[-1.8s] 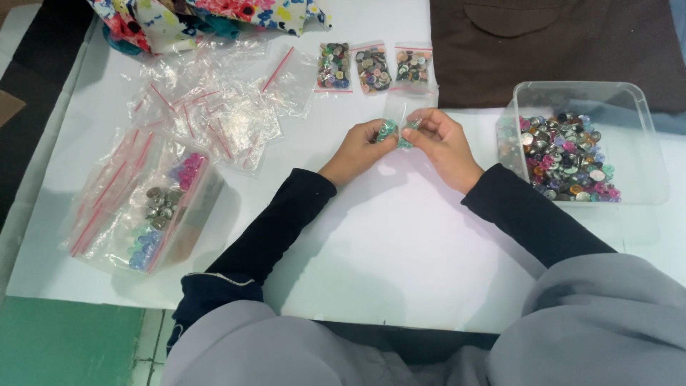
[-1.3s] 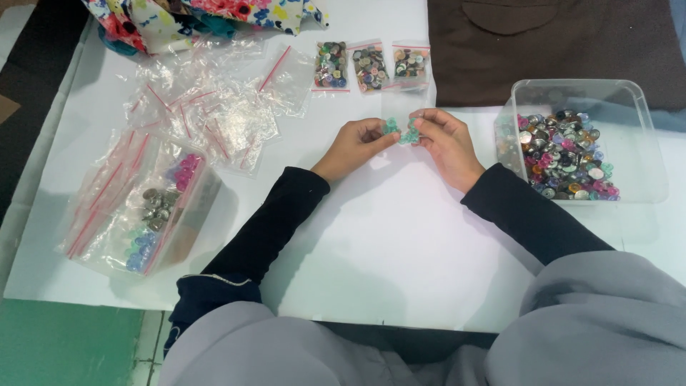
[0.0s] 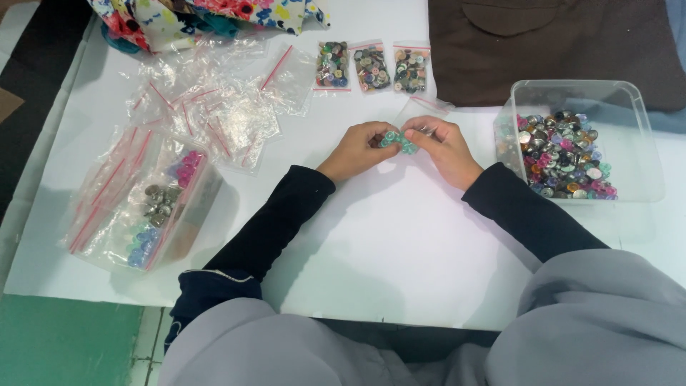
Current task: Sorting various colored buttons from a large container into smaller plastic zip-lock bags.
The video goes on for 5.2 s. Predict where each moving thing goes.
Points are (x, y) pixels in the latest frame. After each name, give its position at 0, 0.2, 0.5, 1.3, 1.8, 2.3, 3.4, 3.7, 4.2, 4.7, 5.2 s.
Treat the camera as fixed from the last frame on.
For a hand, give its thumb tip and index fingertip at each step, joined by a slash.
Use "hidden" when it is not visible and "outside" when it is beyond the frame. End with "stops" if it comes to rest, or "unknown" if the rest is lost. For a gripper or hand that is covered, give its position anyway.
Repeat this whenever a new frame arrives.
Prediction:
zip-lock bag of teal buttons: (409, 129) (410, 131) (409, 131) (407, 126) (405, 128) (390, 142) (292, 166) (251, 170) (159, 128) (186, 146) (187, 144)
left hand: (402, 148)/(401, 141) (403, 147)/(402, 143) (401, 146)/(400, 143) (398, 145)/(395, 138) (400, 137)/(400, 137) (381, 151)/(383, 153) (267, 156)/(272, 158) (230, 157)/(232, 161) (91, 114)/(93, 125) (185, 149)/(174, 144) (201, 149)/(186, 160)
right hand: (401, 132)/(399, 128) (402, 132)/(397, 128) (406, 133)/(406, 120) (407, 132)/(409, 114) (408, 141)/(406, 121) (392, 155)/(389, 144) (307, 137)/(298, 141) (265, 134)/(259, 138) (182, 122)/(185, 112) (181, 131)/(181, 132) (208, 144)/(178, 141)

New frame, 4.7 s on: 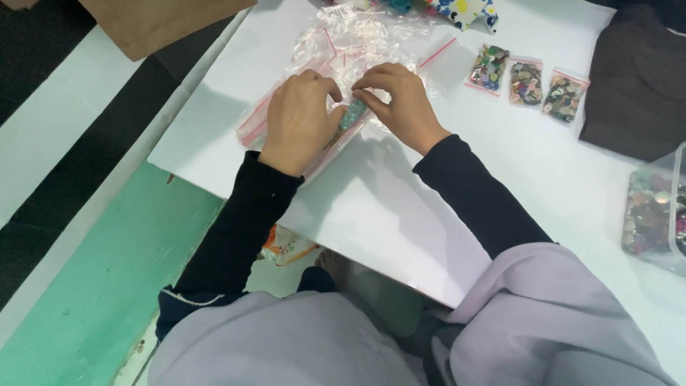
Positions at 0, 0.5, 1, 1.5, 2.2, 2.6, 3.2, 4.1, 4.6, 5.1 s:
left hand: (343, 107)/(334, 99) (349, 113)/(331, 117) (396, 114)/(398, 103) (526, 177)/(528, 173) (639, 243)/(663, 206) (644, 212)/(647, 214) outside (664, 228)/(680, 213) (656, 231)/(657, 227) outside/(674, 221)
right hand: (355, 91)/(353, 91) (375, 111)/(351, 99) (412, 129)/(401, 114) (593, 201)/(588, 175) (654, 271)/outside (654, 264)/(660, 221) outside outside (684, 244)/outside outside

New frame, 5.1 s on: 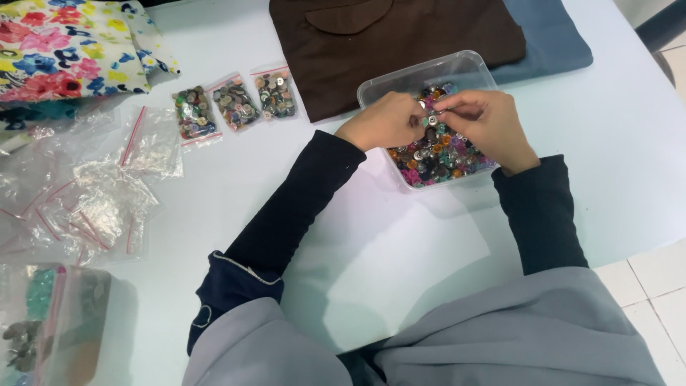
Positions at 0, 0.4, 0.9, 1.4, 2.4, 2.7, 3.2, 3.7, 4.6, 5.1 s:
green and silver button: hidden (415, 94) (299, 165) (297, 176) stops
green and silver button: (434, 110) (435, 109) (339, 172) (315, 168) (319, 170) (321, 171) hidden hidden hidden hidden
left hand: (422, 131)/(415, 131) (422, 103)/(419, 91) (298, 174)/(296, 155) (298, 181)/(299, 173) (297, 182)/(295, 174) (299, 181)/(293, 169) (395, 141)/(396, 116) (396, 121)/(396, 126) (397, 138)/(402, 122) (388, 129)/(392, 130)
right hand: (440, 117)/(433, 107) (437, 114)/(435, 106) (343, 178)/(338, 178) (318, 172)/(317, 171) (321, 172)/(317, 169) (319, 175)/(319, 165) (418, 101)/(410, 95) (414, 141)/(405, 131) (434, 124)/(423, 104) (435, 131)/(421, 112)

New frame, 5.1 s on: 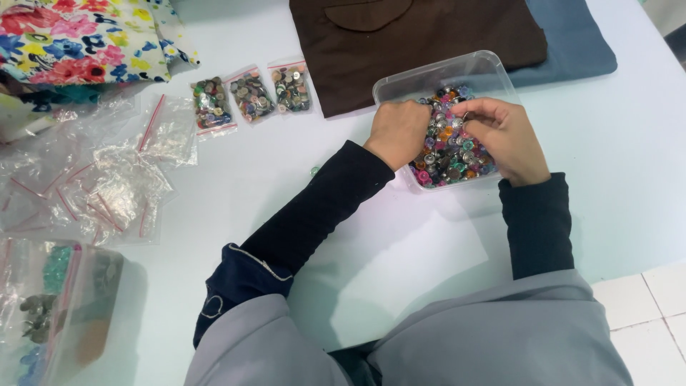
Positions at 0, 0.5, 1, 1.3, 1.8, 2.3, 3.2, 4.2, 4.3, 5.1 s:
green and silver button: hidden hidden hidden hidden (412, 124) (279, 166) (257, 177) stops
green and silver button: hidden hidden hidden hidden (448, 114) (299, 168) (284, 168) stops
left hand: (410, 128)/(414, 129) (413, 124)/(416, 121) (426, 119)/(430, 117) (435, 101)/(443, 94) (415, 131)/(419, 115) (281, 168)/(277, 164) (259, 183)/(260, 174) (413, 141)/(418, 118) (418, 137)/(429, 120) (437, 125)/(439, 101)
right hand: (461, 131)/(448, 111) (457, 127)/(447, 109) (465, 123)/(451, 107) (467, 120)/(467, 97) (450, 112)/(454, 97) (304, 173)/(295, 162) (284, 173)/(281, 156) (427, 130)/(420, 102) (443, 147)/(437, 112) (448, 103)/(446, 100)

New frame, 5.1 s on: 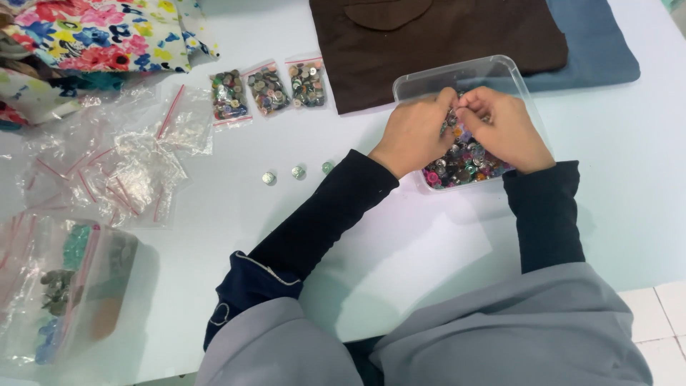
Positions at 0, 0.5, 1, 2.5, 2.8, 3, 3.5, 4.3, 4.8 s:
green and silver button: hidden (440, 110) (444, 113) (351, 171) (336, 185) (333, 184) (329, 176) stops
green and silver button: hidden hidden hidden (456, 94) (352, 184) (347, 182) (353, 172) stops
left hand: (447, 133)/(450, 109) (443, 117)/(440, 105) (446, 120)/(445, 108) (351, 180)/(351, 169) (334, 194)/(335, 180) (333, 192)/(333, 182) (328, 185)/(329, 180) (329, 172)/(317, 143) (442, 166)/(443, 149)
right hand: (459, 112)/(457, 108) (445, 145)/(444, 134) (448, 141)/(448, 134) (453, 100)/(457, 90) (352, 192)/(345, 190) (353, 187)/(350, 187) (356, 179)/(355, 178) (356, 179)/(351, 167) (445, 135)/(448, 96)

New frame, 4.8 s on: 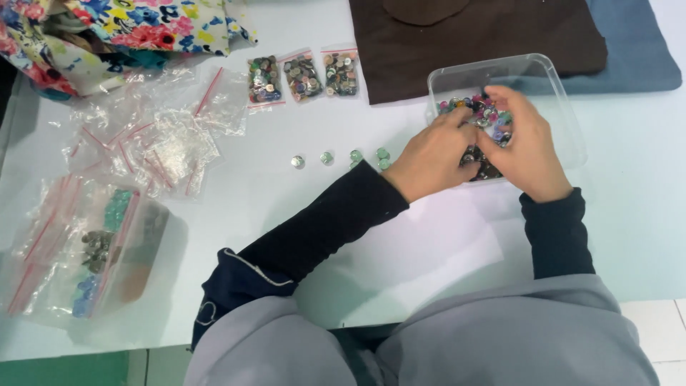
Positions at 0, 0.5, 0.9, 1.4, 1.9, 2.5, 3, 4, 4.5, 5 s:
green and silver button: hidden hidden hidden hidden hidden (477, 123) (478, 111) (318, 142) (303, 166) hidden
green and silver button: hidden hidden (493, 115) (493, 121) (492, 126) (491, 124) (489, 121) (399, 113) hidden hidden
left hand: (472, 163)/(474, 146) (458, 133)/(459, 137) (462, 133)/(463, 129) (471, 118)/(468, 128) (475, 128)/(476, 125) (475, 136)/(479, 120) (477, 113)/(487, 111) (319, 148)/(320, 139) (300, 173)/(300, 168) (300, 176)/(302, 170)
right hand: (479, 131)/(485, 92) (454, 167)/(470, 133) (487, 131)/(475, 124) (502, 130)/(482, 117) (492, 134)/(486, 117) (487, 132)/(485, 114) (489, 131)/(488, 103) (403, 119)/(398, 109) (331, 160)/(333, 160) (338, 160)/(339, 158)

